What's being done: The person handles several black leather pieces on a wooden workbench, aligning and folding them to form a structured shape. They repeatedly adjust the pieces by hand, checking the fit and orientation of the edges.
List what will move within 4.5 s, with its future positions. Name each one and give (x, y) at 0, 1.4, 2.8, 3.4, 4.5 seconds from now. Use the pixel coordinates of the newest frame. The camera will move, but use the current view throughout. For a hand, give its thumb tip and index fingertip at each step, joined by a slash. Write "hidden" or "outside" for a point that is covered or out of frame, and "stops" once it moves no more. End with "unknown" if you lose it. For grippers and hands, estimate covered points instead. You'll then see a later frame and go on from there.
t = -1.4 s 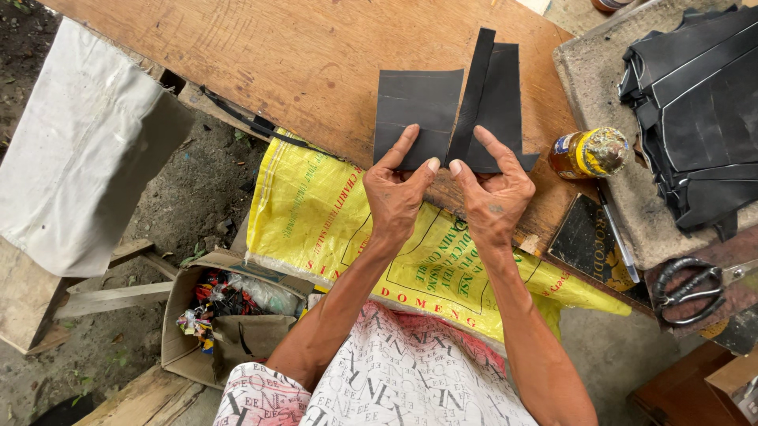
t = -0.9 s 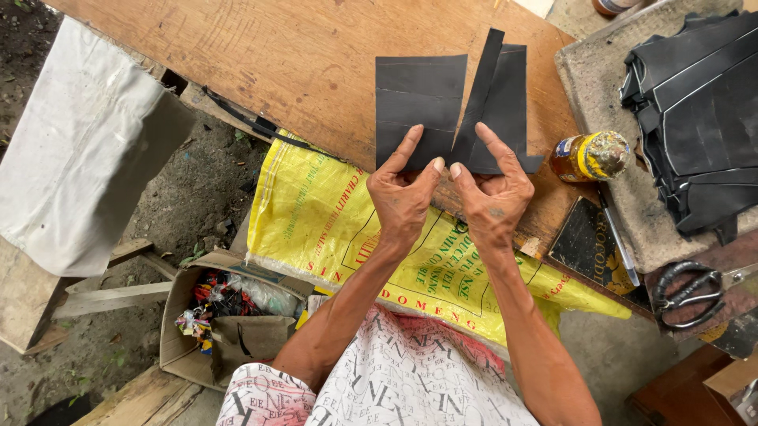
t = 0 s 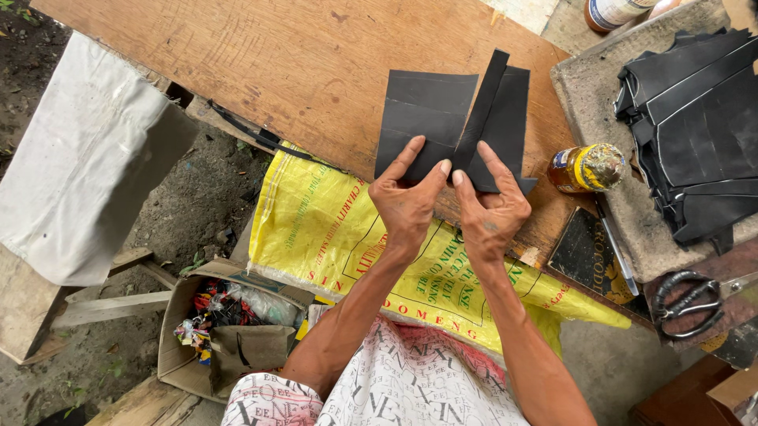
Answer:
black leather panel assembly with seam strip: (454, 130) (431, 144) (435, 142) stops
left hand: (443, 163)/(421, 135) (417, 163)/(397, 142) (426, 153)/(403, 143) (433, 155)/(408, 143) (433, 157)/(410, 145)
right hand: (461, 180)/(489, 149) (435, 167)/(446, 132) (435, 164)/(447, 134) (448, 163)/(463, 132) (451, 155)/(462, 132)

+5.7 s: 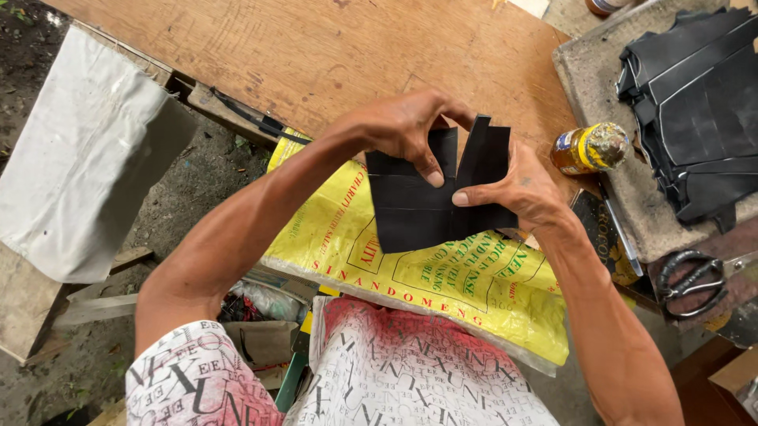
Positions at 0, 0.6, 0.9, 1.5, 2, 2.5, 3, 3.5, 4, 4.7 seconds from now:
black leather panel assembly with seam strip: (441, 191) (428, 192) (427, 196) (427, 195) (429, 189) stops
left hand: (432, 185)/(477, 126) (425, 179)/(453, 143) (424, 185)/(454, 148) (420, 185)/(452, 151) (423, 186)/(450, 153) (423, 185)/(442, 155) (421, 174)/(436, 152) (424, 176)/(439, 145) (428, 178)/(448, 145) (427, 178)/(448, 144)
right hand: (457, 203)/(462, 143) (449, 201)/(457, 154) (446, 203)/(457, 161) (445, 205)/(451, 155) (448, 189)/(452, 137) (446, 186)/(456, 144) (443, 185)/(455, 139) (443, 184)/(456, 141) (448, 182)/(458, 139) (443, 181)/(463, 142)

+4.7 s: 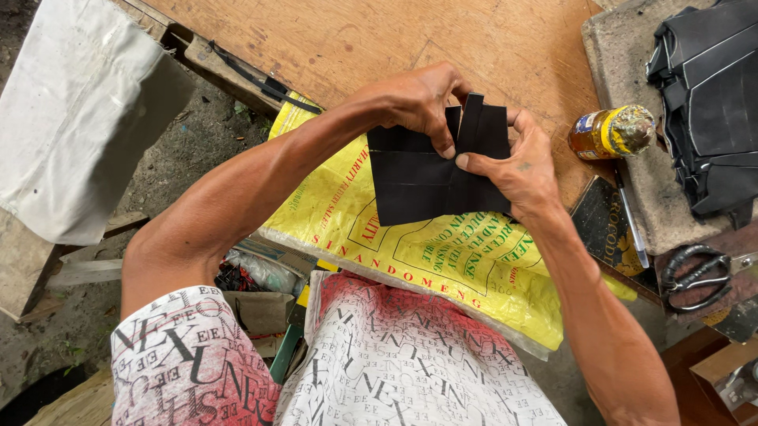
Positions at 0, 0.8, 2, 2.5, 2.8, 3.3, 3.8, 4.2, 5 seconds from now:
black leather panel assembly with seam strip: (439, 167) (445, 177) (451, 181) stops
left hand: (443, 156)/(467, 121) (447, 167)/(464, 142) (450, 161)/(478, 125) (451, 162)/(474, 125) (451, 161)/(475, 123) (454, 154)/(477, 124) (458, 150)/(480, 119) (457, 149)/(478, 119) (459, 143)/(477, 116)
right hand: (459, 161)/(483, 121) (465, 170)/(503, 122) (474, 164)/(492, 129) (472, 164)/(492, 134) (473, 163)/(492, 133) (475, 161)/(494, 134) (480, 160)/(493, 132) (478, 158)/(493, 133) (483, 150)/(503, 114)

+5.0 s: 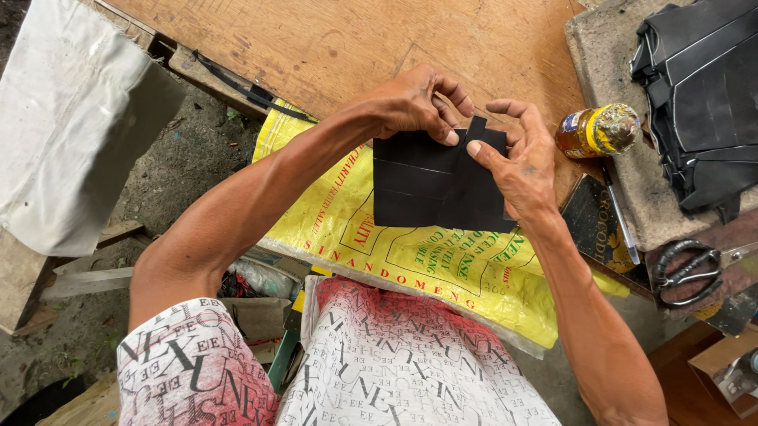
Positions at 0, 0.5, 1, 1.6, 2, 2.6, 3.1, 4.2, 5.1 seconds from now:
black leather panel assembly with seam strip: (442, 179) (442, 182) (445, 176) (440, 176) (447, 172) (441, 177) (445, 170) (453, 168) (445, 165)
left hand: (447, 142)/(464, 114) (449, 142)/(463, 113) (453, 132)/(465, 107) (452, 135)/(461, 113) (460, 134)/(466, 110) (458, 132)/(469, 113) (453, 138)/(473, 108) (424, 145)/(438, 122) (425, 160)/(428, 142)
right hand: (470, 149)/(489, 112) (469, 147)/(488, 117) (475, 141)/(496, 108) (469, 144)/(498, 108) (480, 138)/(507, 100) (473, 146)/(494, 98) (472, 145)/(492, 90) (487, 142)/(498, 104) (467, 161)/(482, 109)

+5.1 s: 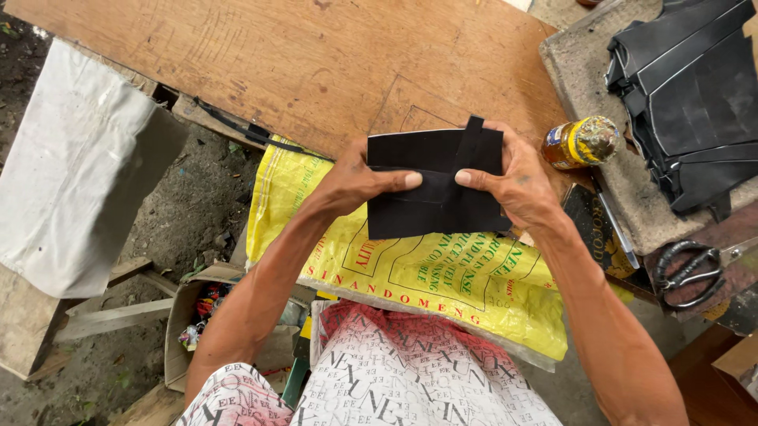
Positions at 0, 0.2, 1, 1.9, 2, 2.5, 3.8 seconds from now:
black leather panel assembly with seam strip: (436, 183) (434, 183) (415, 145) (416, 142) (412, 143) (429, 59) (448, 152)
left hand: (416, 180)/(418, 163) (417, 181)/(418, 167) (384, 151)/(361, 109) (379, 153)/(368, 117) (378, 153)/(365, 116) (372, 77)/(361, 32) unknown
right hand: (457, 179)/(468, 129) (455, 180)/(467, 130) (420, 166)/(429, 130) (408, 167)/(422, 126) (411, 173)/(424, 130) (427, 121)/(412, 99) (438, 151)/(442, 147)

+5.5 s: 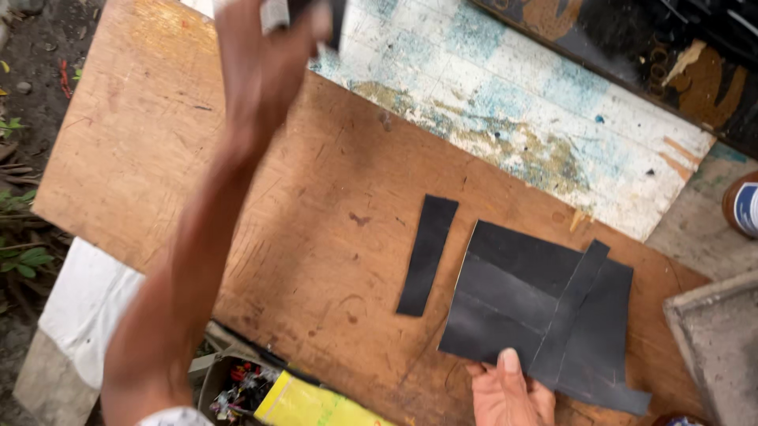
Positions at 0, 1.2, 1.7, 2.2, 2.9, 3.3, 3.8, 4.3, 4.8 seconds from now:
black leather panel assembly with seam strip: (541, 315) (525, 416) outside outside outside outside outside outside outside
straight black leather strip: (428, 256) (400, 332) (445, 359) (455, 361) (455, 360) (456, 363) (455, 364) (460, 361) (460, 362)
notched black leather strip: (315, 18) outside stops
left hand: outside (398, 400)/(386, 364) outside/(436, 399) outside/(448, 398) outside/(448, 395) outside/(447, 397) outside/(445, 399) outside/(447, 395) outside/(447, 395)
right hand: (507, 350)/(517, 313) outside/(484, 407) outside outside outside outside outside outside outside

